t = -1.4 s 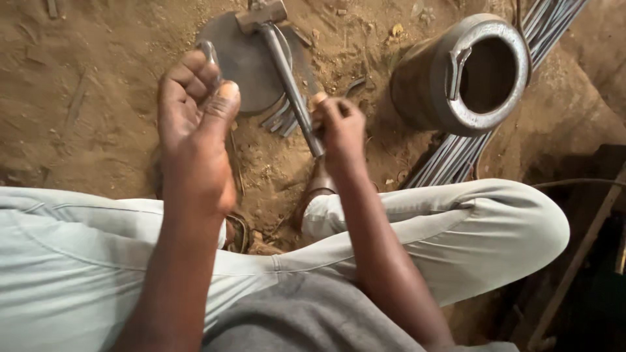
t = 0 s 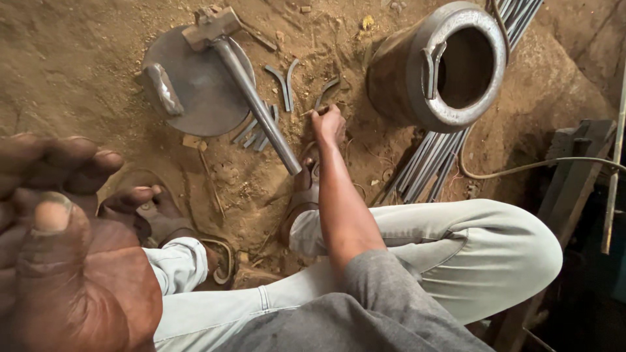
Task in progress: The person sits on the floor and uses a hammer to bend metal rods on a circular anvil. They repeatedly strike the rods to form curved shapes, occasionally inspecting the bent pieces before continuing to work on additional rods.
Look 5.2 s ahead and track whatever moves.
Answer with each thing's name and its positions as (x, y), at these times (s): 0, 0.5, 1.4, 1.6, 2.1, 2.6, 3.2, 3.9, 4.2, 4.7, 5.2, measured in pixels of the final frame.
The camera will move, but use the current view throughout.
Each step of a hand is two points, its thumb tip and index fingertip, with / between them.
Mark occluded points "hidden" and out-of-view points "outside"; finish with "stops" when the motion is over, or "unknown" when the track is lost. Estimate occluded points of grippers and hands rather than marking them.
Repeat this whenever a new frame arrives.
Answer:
metal-handled hammer: (246, 88) (246, 88) (246, 88) (246, 88) (246, 88) (246, 88) (246, 88) (246, 88) (246, 88) (258, 94) (272, 110)
short straight metal rod: (258, 38) (258, 38) (258, 38) (258, 38) (240, 45) (242, 28) outside (97, 72) (81, 81) (169, 80) (185, 79)
curved metal rod: (324, 92) (327, 75) (318, 72) stops
left hand: (68, 233)/(49, 185) (83, 237)/(70, 196) (29, 277)/(11, 246) (75, 251)/(65, 219) (119, 214)/(118, 183) (103, 233)/(82, 194) (132, 236)/(132, 210) (4, 162)/outside (41, 92)/(32, 112) (135, 85)/(129, 95) (116, 83)/(132, 94)
right hand: (312, 113)/(322, 113) (316, 95)/(321, 92) (279, 95)/(281, 96) (273, 74)/(276, 71) (271, 52)/(273, 50) outside (324, 2)/(321, 5) (240, 98)/(208, 78) (245, 84)/(269, 64) (248, 106)/(249, 112) (261, 115)/(258, 119)

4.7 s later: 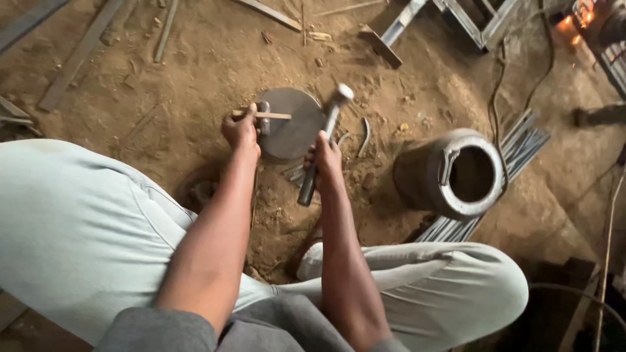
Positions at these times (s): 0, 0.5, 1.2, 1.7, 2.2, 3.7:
metal-handled hammer: (326, 137) (335, 146) (320, 148) (311, 147) (308, 147) (310, 140)
short straight metal rod: (263, 115) (272, 118) (254, 113) (243, 106) (269, 111) (272, 106)
left hand: (253, 105)/(245, 110) (245, 99)/(247, 110) (269, 127)/(250, 101) (248, 103)/(239, 91) (250, 95)/(247, 91) (260, 100)/(252, 100)
right hand: (321, 138)/(318, 144) (332, 143)/(326, 147) (313, 146)/(311, 154) (305, 148)/(305, 153) (303, 146)/(304, 149) (305, 142)/(308, 144)

